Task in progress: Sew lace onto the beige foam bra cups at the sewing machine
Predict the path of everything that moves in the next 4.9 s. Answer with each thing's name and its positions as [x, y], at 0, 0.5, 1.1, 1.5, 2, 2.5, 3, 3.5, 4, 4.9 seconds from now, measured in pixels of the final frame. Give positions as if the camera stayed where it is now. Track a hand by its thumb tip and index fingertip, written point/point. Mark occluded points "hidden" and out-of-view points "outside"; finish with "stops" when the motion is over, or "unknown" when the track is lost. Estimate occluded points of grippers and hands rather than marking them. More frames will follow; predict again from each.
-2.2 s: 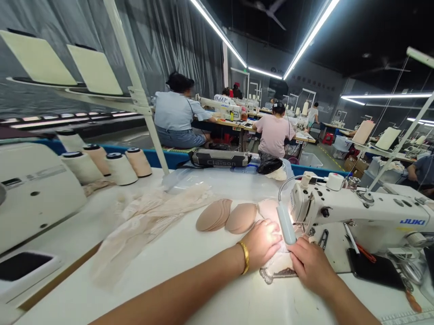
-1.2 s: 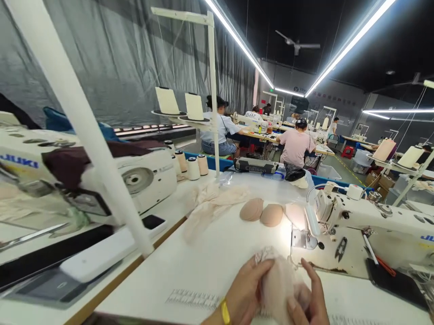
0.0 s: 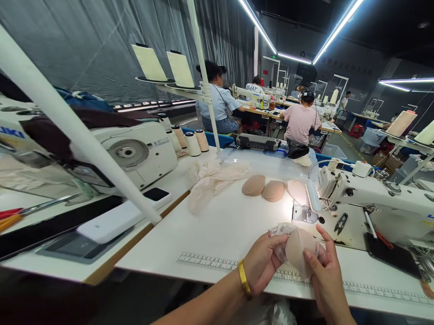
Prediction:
beige foam bra cup with lace: [298, 249] [301, 247] [311, 265] [303, 242] [304, 238] [303, 235] [304, 230] [304, 229] [309, 228] [305, 223]
left hand: [293, 235]/[293, 234] [301, 229]/[304, 233] [295, 270]/[298, 270] [290, 242]/[291, 246] [293, 238]/[293, 242] [294, 236]/[295, 241] [293, 225]/[293, 230] [288, 220]/[291, 226] [304, 218]/[304, 224] [291, 231]/[297, 229]
right hand: [308, 248]/[318, 227] [306, 249]/[318, 226] [310, 240]/[305, 237] [317, 227]/[308, 232] [320, 226]/[310, 227] [321, 227]/[314, 231] [316, 231]/[306, 232] [318, 234]/[310, 239] [324, 222]/[318, 220] [319, 227]/[311, 229]

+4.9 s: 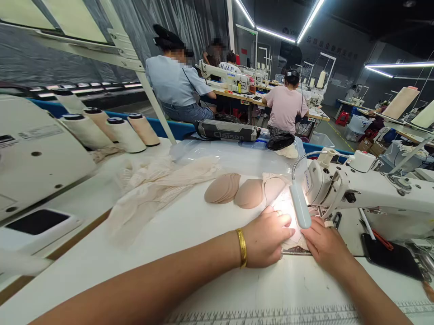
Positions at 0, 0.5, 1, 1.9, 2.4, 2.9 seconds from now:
left hand: [275, 245]/[283, 242] [279, 243]/[282, 245] [287, 232]/[290, 238] unknown
right hand: [311, 234]/[301, 237] [308, 235]/[296, 233] [313, 232]/[304, 230] [316, 227]/[305, 221] [317, 223]/[311, 224] [316, 227]/[309, 227]

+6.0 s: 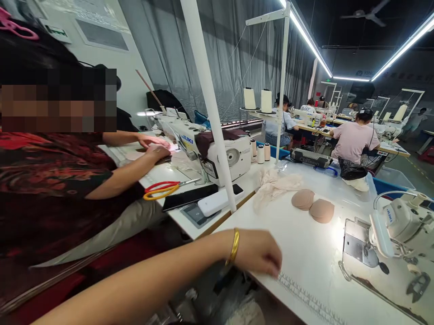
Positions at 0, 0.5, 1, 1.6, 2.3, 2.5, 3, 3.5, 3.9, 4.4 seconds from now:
small sheer lace piece: hidden hidden hidden hidden hidden hidden [357, 257] [357, 257] [348, 261] [353, 261]
long sheer lace strip: [270, 188] [274, 188] [269, 159] [322, 270] [325, 272] [328, 274] [313, 268] [291, 209] stops
black thread snips: [417, 286] [417, 286] [421, 283] [336, 272] [339, 279] [351, 282] [375, 289] [367, 277] [389, 295] outside
left hand: [275, 279]/[275, 277] [284, 166]/[281, 161] [290, 143]/[289, 142] [341, 286]/[349, 254] [337, 284]/[344, 248] [340, 288]/[348, 251] [335, 256]/[336, 243] [307, 198]/[310, 185] [329, 242]/[329, 243] [339, 252]/[332, 254]

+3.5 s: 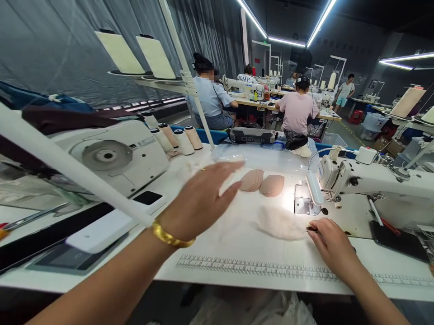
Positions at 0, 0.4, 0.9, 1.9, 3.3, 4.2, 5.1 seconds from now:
beige foam bra cup: hidden hidden hidden hidden [275, 187] [299, 231] [294, 216]
small sheer lace piece: [282, 224] [286, 230] [284, 231] [278, 227] [297, 237] [299, 244] [275, 197]
black thread snips: [313, 228] [327, 235] [349, 246] stops
left hand: [241, 182]/[246, 166] [279, 215]/[279, 215] [285, 221]/[281, 225] [284, 215]/[273, 219] [270, 182]/[272, 187] [291, 228]/[293, 219] [292, 225]/[293, 231]
right hand: [312, 231]/[309, 230] [302, 235]/[298, 221] [294, 229]/[297, 228] [298, 221]/[293, 225] [311, 216]/[310, 223] [308, 218]/[305, 224] [303, 227]/[294, 232]

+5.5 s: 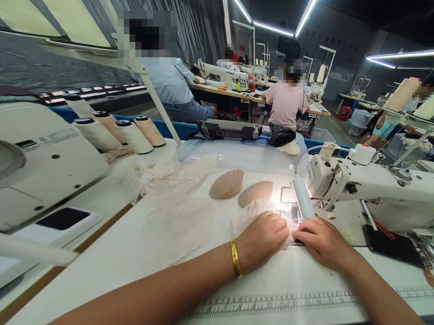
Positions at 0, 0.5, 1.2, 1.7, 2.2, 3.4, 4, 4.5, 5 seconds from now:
beige foam bra cup: [288, 230] [289, 230] [291, 228] [293, 228] [292, 229] [277, 264] [288, 257] [293, 254] [303, 258]
small sheer lace piece: [258, 211] [257, 212] [263, 207] [271, 198] [269, 199] [270, 242] [273, 245] [279, 245] [297, 288]
left hand: [282, 232]/[277, 244] [283, 232]/[280, 242] [295, 231]/[285, 233] [297, 220]/[294, 220] [293, 218]/[295, 221] [281, 261]/[286, 246] [276, 239]/[282, 236] [288, 239]/[290, 233] [281, 270]/[283, 283]
right hand: [307, 236]/[292, 239] [307, 236]/[293, 238] [307, 229]/[297, 229] [310, 225]/[301, 226] [311, 227]/[301, 227] [288, 270]/[284, 247] [298, 255]/[305, 226] [299, 255]/[307, 226] [304, 234]/[299, 243]

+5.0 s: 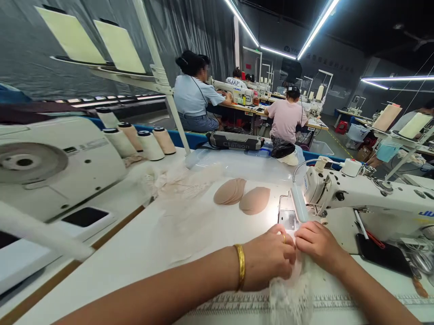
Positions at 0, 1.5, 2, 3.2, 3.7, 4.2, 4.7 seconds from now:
beige foam bra cup: [298, 264] [300, 250] [294, 241] [295, 232] [291, 230] [292, 231] [295, 232]
small sheer lace piece: [292, 293] [291, 272] [288, 256] [289, 246] [288, 231] [289, 234] [291, 236]
left hand: [277, 274]/[278, 287] [278, 252]/[286, 259] [268, 236]/[280, 244] [271, 232]/[282, 234] [285, 258]/[281, 239] [277, 252]/[282, 240] [276, 235]/[290, 239]
right hand: [300, 241]/[295, 250] [310, 232]/[300, 234] [312, 237]/[301, 243] [316, 227]/[307, 224] [309, 232]/[306, 240] [309, 235]/[309, 243] [316, 234]/[307, 237]

